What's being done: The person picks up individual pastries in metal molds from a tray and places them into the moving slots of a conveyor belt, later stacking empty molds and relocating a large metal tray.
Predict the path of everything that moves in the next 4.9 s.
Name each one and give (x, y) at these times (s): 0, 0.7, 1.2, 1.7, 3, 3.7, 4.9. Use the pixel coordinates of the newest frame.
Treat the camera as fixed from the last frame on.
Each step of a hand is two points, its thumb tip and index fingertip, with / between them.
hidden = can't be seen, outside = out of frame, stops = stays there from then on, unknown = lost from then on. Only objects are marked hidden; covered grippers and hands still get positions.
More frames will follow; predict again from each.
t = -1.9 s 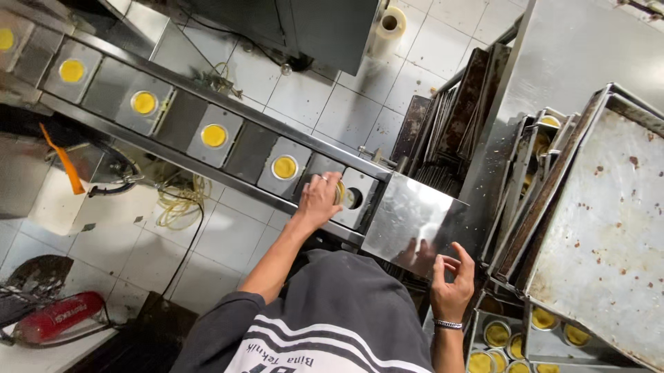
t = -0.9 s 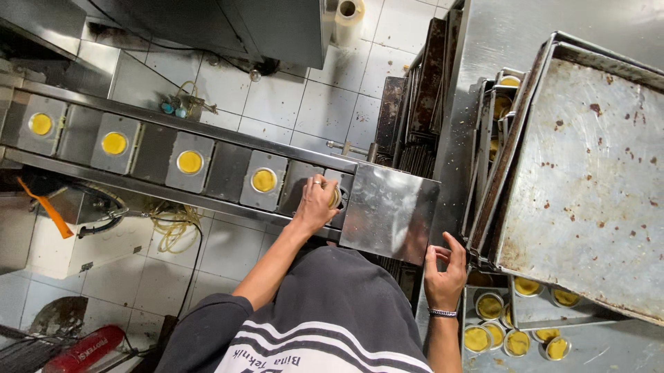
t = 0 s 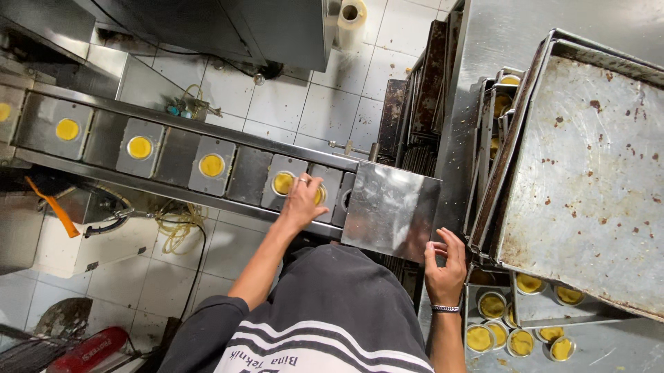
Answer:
pastry in metal mold: (316, 194) (311, 191) (159, 151) stops
pastry in metal mold: hidden hidden (307, 187) (329, 191) (205, 163) stops
pastry in metal mold: hidden hidden hidden hidden (321, 191) (277, 180) hidden
left hand: (328, 215)/(321, 183) (316, 208)/(315, 186) (315, 203)/(310, 175) (335, 209)/(333, 179) (339, 208)/(331, 178) (298, 182)/(275, 167) (311, 175)/(292, 149)
right hand: (432, 251)/(438, 237) (430, 247)/(437, 235) (423, 246)/(427, 236) (427, 247)/(430, 237) (426, 244)/(429, 236) (422, 240)/(425, 231) (434, 252)/(435, 242)

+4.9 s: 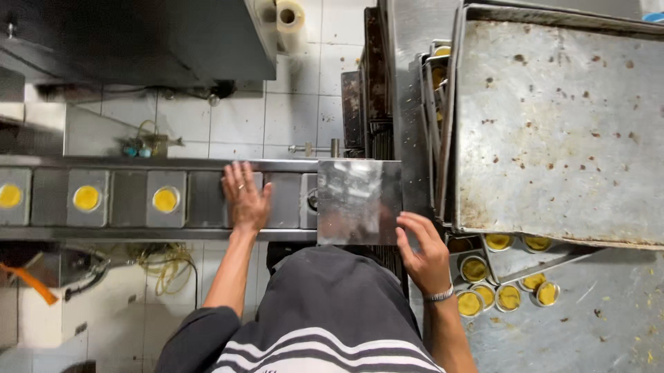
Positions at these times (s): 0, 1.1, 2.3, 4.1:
large metal baking tray: (560, 124) outside outside (554, 110)
left hand: (273, 187)/(248, 166) (303, 173)/(297, 156) outside (414, 136)/(448, 91)
right hand: (399, 232)/(397, 223) outside (611, 187)/(609, 188) (548, 361)/(558, 359)

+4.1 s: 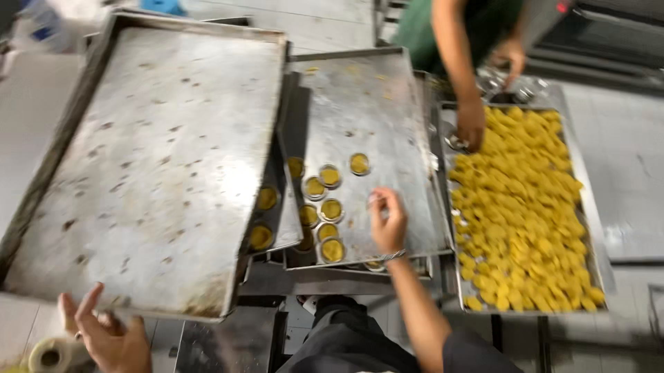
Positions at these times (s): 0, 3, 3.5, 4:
large metal baking tray: (156, 166) outside outside outside
left hand: (136, 323)/(82, 300) outside outside outside

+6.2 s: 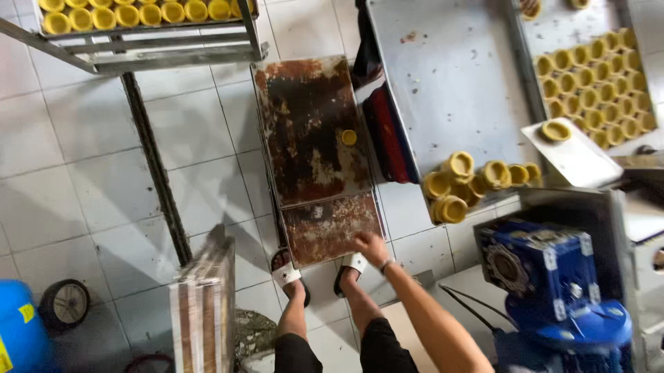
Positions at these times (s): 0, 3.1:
large metal baking tray: (204, 311) (318, 184)
left hand: (275, 295)/(280, 281) (320, 266)/(318, 287)
right hand: (355, 236)/(353, 238) (362, 224)/(379, 221)

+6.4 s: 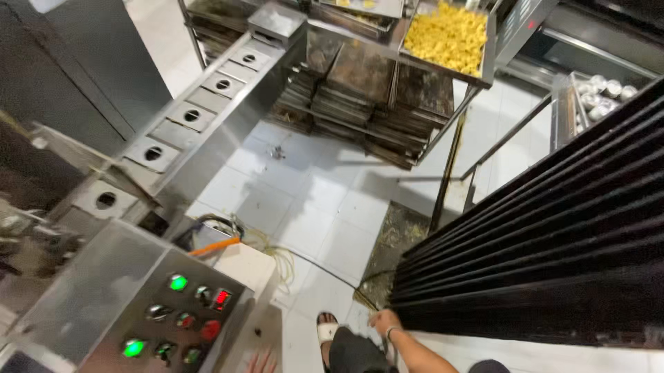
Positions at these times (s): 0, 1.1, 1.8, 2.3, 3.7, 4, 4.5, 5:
left hand: (248, 356)/(263, 338) (262, 78)/(267, 87) (296, 17)/(293, 26) outside outside outside outside outside
right hand: (376, 322)/(367, 333) (352, 101)/(351, 105) outside outside outside outside outside outside

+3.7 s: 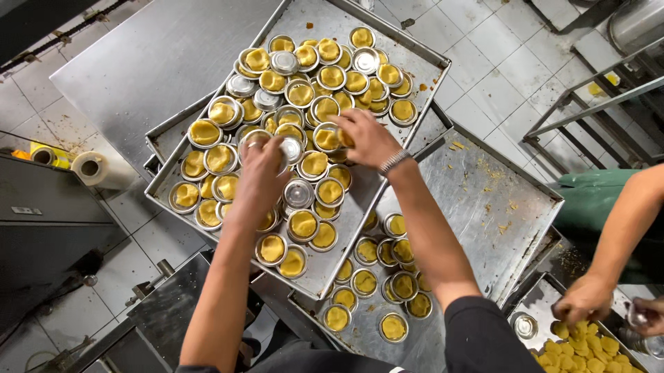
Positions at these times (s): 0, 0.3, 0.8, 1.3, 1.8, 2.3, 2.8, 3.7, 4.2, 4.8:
stack of dough-filled molds: (334, 136) (326, 119) (327, 124) (332, 112) (378, 137) (371, 163) (335, 149) (327, 143) (355, 184) (365, 156)
small stack of metal molds: (259, 147) (284, 139) (284, 133) (260, 145) (249, 149) (310, 169) (290, 167) (292, 231) (269, 246) (288, 256)
left hand: (290, 182)/(284, 145) (297, 176)/(298, 147) (302, 167)/(296, 141) (268, 151)/(262, 134) (266, 167)/(255, 145) (329, 191)/(316, 164) (317, 180)/(290, 153) (313, 243)/(291, 207) (288, 264)/(276, 228) (295, 280)/(292, 232)
right hand: (352, 155)/(329, 124) (329, 148)/(316, 138) (336, 151)/(315, 118) (335, 143)/(328, 107) (375, 161)/(365, 131) (367, 187)/(373, 153) (343, 177)/(340, 145) (326, 168)/(328, 137) (350, 214)/(349, 181) (367, 181)/(366, 145)

